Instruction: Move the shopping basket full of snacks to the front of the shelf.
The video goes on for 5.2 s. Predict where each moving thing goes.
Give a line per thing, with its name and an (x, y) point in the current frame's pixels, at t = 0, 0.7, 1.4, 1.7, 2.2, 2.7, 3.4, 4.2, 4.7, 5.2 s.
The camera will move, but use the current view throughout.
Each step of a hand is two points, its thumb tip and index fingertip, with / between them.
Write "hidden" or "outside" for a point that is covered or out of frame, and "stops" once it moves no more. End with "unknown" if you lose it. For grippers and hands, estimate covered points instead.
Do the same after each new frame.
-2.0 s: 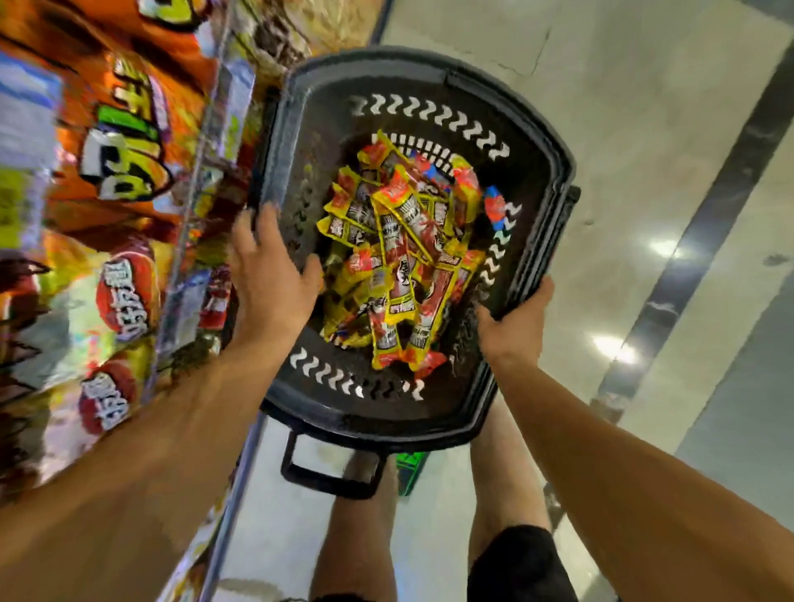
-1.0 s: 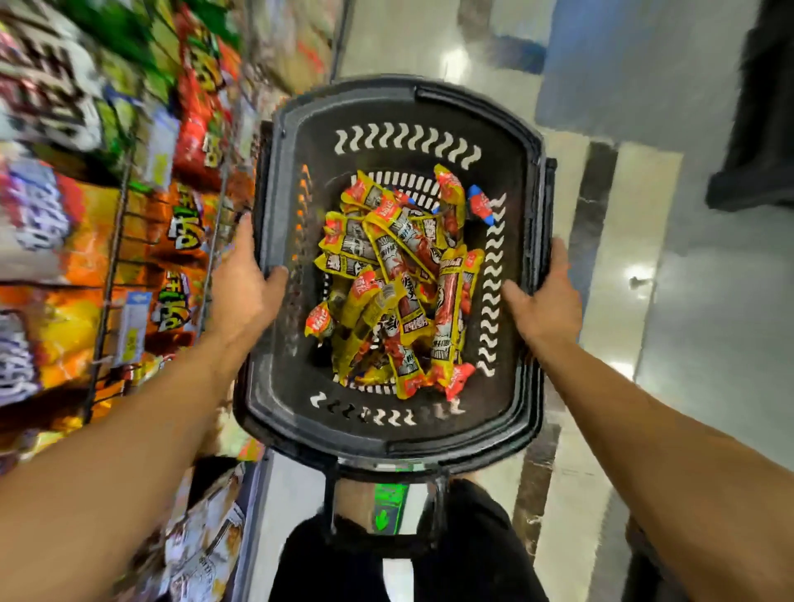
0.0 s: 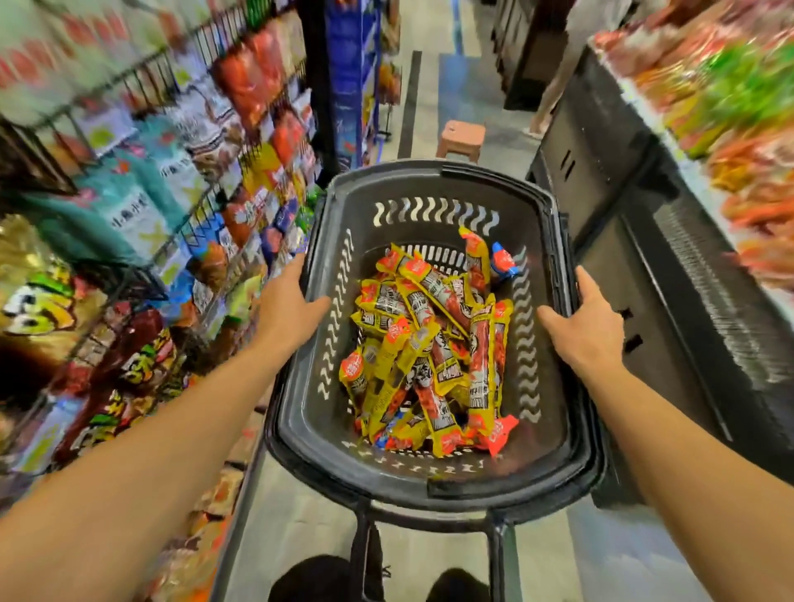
black plastic shopping basket: (432, 338) (457, 152) (432, 72) (440, 50) (436, 31) (430, 32) (420, 86) (407, 113) stops
left hand: (328, 292)/(297, 245) (389, 117)/(368, 89) (384, 40)/(371, 22) (402, 19)/(391, 4) (401, 7)/outside (400, 13)/(392, 2) (393, 74)/(387, 67) (380, 107)/(373, 99) (377, 107)/(371, 99) (403, 88)/(396, 86)
right hand: (539, 303)/(579, 267) (519, 112)/(531, 98) (474, 46)/(486, 37) (479, 29)/(492, 22) (466, 12)/(474, 6) (457, 22)/(466, 19) (443, 82)/(450, 80) (426, 110)/(432, 108) (423, 110)/(431, 110) (418, 90)/(422, 88)

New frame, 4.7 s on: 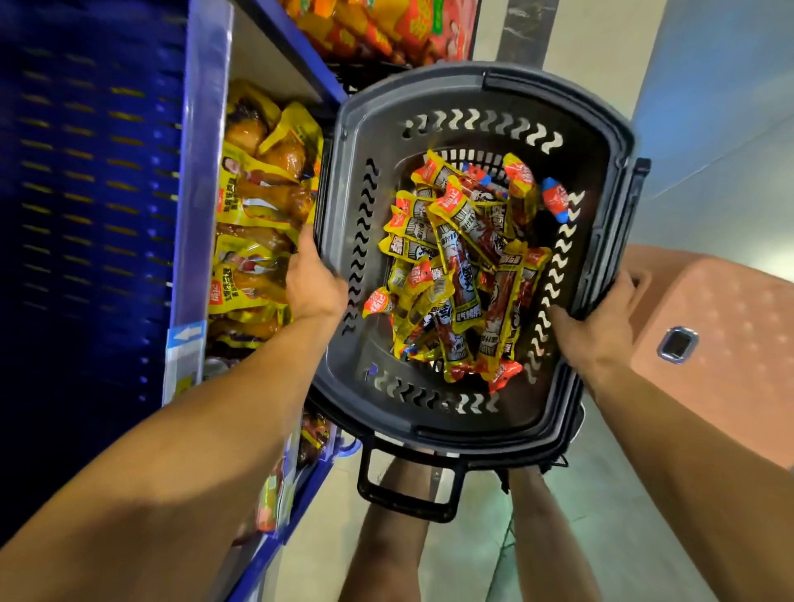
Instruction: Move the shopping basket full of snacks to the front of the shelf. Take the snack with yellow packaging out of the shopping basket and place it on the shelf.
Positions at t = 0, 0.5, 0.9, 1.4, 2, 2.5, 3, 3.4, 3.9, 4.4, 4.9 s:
black plastic shopping basket: (469, 263) (457, 274) stops
long yellow snack packet: hidden hidden hidden hidden hidden hidden hidden (421, 334) (425, 421) (470, 450) (497, 479)
long yellow snack packet: hidden hidden hidden hidden hidden hidden (461, 225) (478, 229) (486, 264) (484, 283) (477, 299)
left hand: (333, 274)/(301, 221) (425, 352)/(391, 285) outside/(552, 559) unknown
right hand: (556, 309)/(612, 273) (524, 379)/(577, 296) outside/(771, 544) unknown

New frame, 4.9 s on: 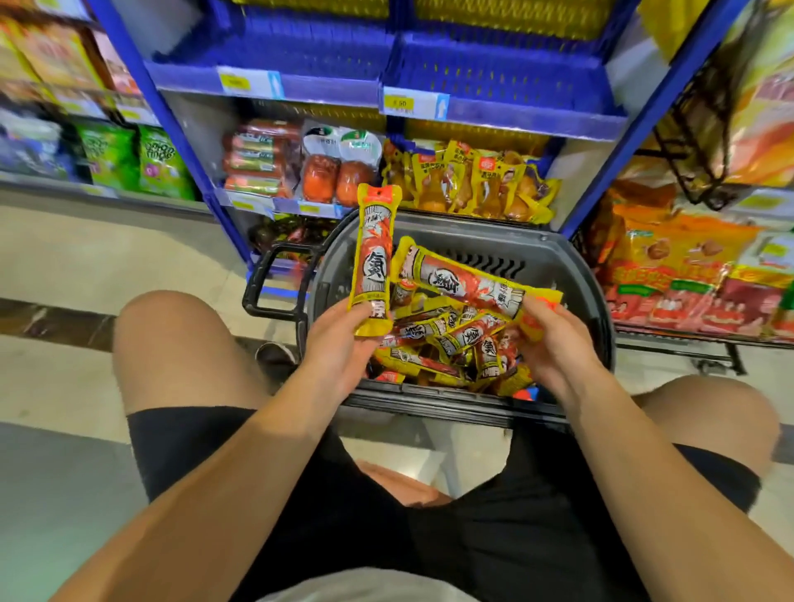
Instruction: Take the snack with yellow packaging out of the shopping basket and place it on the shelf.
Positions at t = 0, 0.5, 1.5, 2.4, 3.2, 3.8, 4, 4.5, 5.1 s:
long yellow snack packet: (373, 258) (404, 253) (487, 142) (576, 74) (613, 71) stops
long yellow snack packet: (471, 284) (482, 272) (588, 191) (641, 161) (643, 184) (629, 165) (593, 142) (564, 57) (573, 53)
left hand: (375, 308)/(380, 298) (407, 296)/(414, 287) (475, 214)/(482, 192) (600, 92)/(574, 66) (621, 107)/(605, 70) (612, 182)/(604, 175) (587, 174)/(587, 153) (575, 47)/(540, 52) (575, 87)/(564, 61)
right hand: (520, 300)/(515, 298) (520, 232)/(510, 239) (569, 250)/(575, 236) (604, 221)/(611, 208) (600, 240)/(611, 224) (582, 249)/(620, 216) (558, 223)/(586, 190) (623, 110)/(699, 51) (615, 121)/(689, 64)

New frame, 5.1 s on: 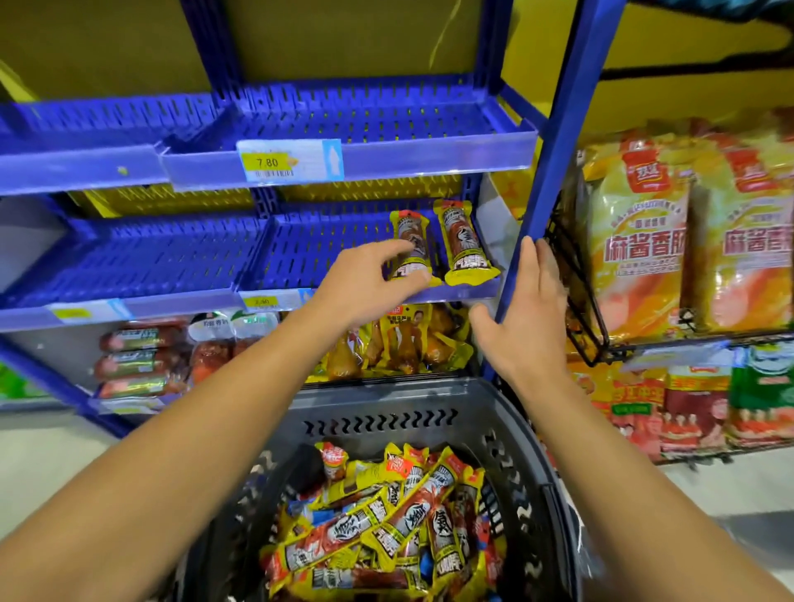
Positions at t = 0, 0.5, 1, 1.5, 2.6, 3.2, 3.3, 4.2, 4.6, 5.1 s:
long yellow snack packet: (333, 534) (333, 534) (333, 534) (344, 521) (337, 485) (309, 518) (310, 519) (281, 522) (304, 481) (345, 323)
long yellow snack packet: (418, 506) (418, 506) (418, 506) (415, 508) (425, 499) (420, 505) (418, 505) (415, 495) (420, 455) (479, 334)
left hand: (427, 274)/(414, 243) (432, 285)/(424, 250) (399, 368)/(389, 316) (327, 546)/(323, 512) (332, 504)/(325, 479) (329, 489)/(326, 473) (323, 510)/(315, 468) (262, 570)/(267, 560) (314, 580)/(320, 537) (354, 369)/(354, 357)
right hand: (479, 297)/(530, 236) (477, 311)/(535, 243) (429, 430)/(457, 363) (396, 535)/(421, 496) (393, 511)/(423, 513) (397, 540)/(400, 536) (395, 543)/(396, 538) (395, 543)/(390, 532) (403, 568)/(411, 501) (463, 410)/(470, 381)

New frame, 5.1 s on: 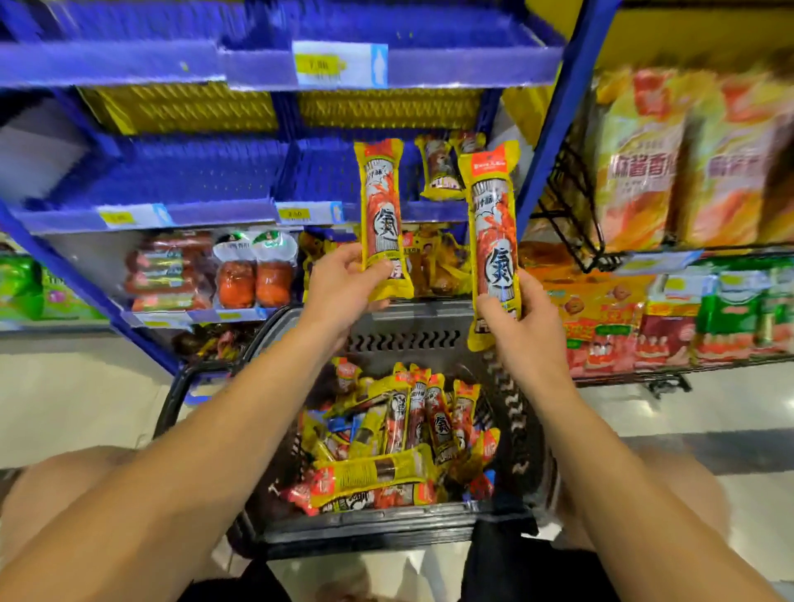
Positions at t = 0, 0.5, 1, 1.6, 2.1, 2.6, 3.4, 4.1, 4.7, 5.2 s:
long yellow snack packet: (383, 220) (388, 180) (393, 170) (407, 166) stops
long yellow snack packet: (494, 242) (493, 192) (499, 202) (490, 204) (466, 217) (377, 210) (361, 170) stops
left hand: (389, 263)/(387, 255) (405, 193)/(376, 172) (397, 207)/(393, 166) (414, 208)/(409, 167) (426, 237)/(429, 209) (365, 237)/(356, 209) (368, 178)/(349, 165) (369, 199)/(359, 163) (360, 357)/(354, 322) (351, 478)/(348, 455)
right hand: (483, 294)/(488, 272) (482, 233)/(485, 224) (488, 238)/(489, 231) (480, 240)/(481, 231) (472, 258)/(463, 241) (399, 249)/(403, 221) (422, 205)/(440, 170) (419, 215)/(433, 168) (414, 365)/(425, 321) (412, 443)/(420, 398)

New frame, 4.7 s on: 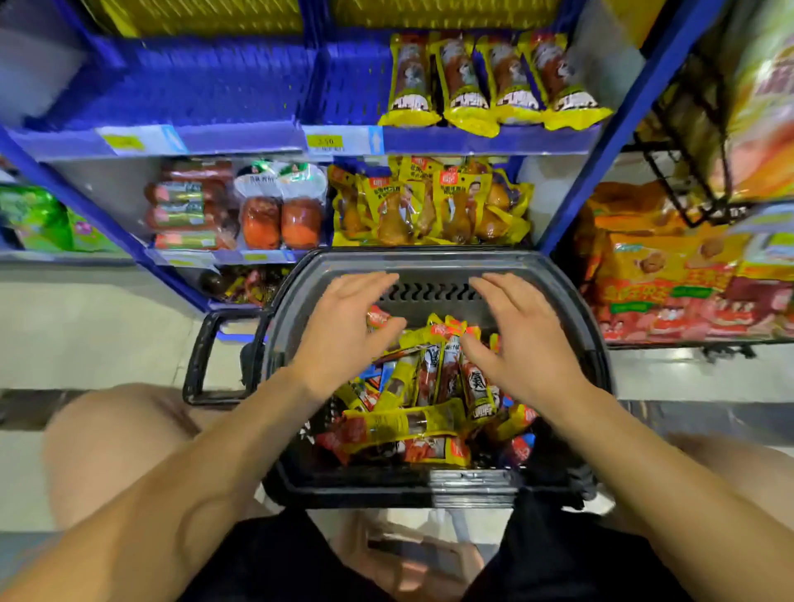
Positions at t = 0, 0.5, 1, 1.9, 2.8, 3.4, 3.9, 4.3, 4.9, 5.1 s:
long yellow snack packet: (399, 423) (403, 424) (389, 395) (419, 384) (380, 377) (363, 238) (342, 118) (342, 94) (338, 95) (342, 89)
long yellow snack packet: (511, 422) (511, 422) (511, 422) (505, 424) (465, 398) (485, 267) (490, 214) (487, 181) (458, 165) (451, 166)
left hand: (401, 319)/(394, 277) (383, 433)/(380, 410) (385, 382)/(379, 383) (422, 382)/(428, 378) (378, 380)/(388, 378) (371, 298)/(371, 255) (347, 169)/(349, 140) (341, 132)/(339, 121) (333, 141)/(327, 90) (341, 132)/(332, 82)
right hand: (462, 331)/(476, 280) (449, 407)/(459, 359) (429, 426)/(429, 375) (513, 430)/(529, 380) (457, 400)/(459, 386) (485, 233)/(473, 242) (463, 210)/(467, 201) (477, 171)/(461, 160) (445, 151)/(441, 156) (438, 151)/(434, 157)

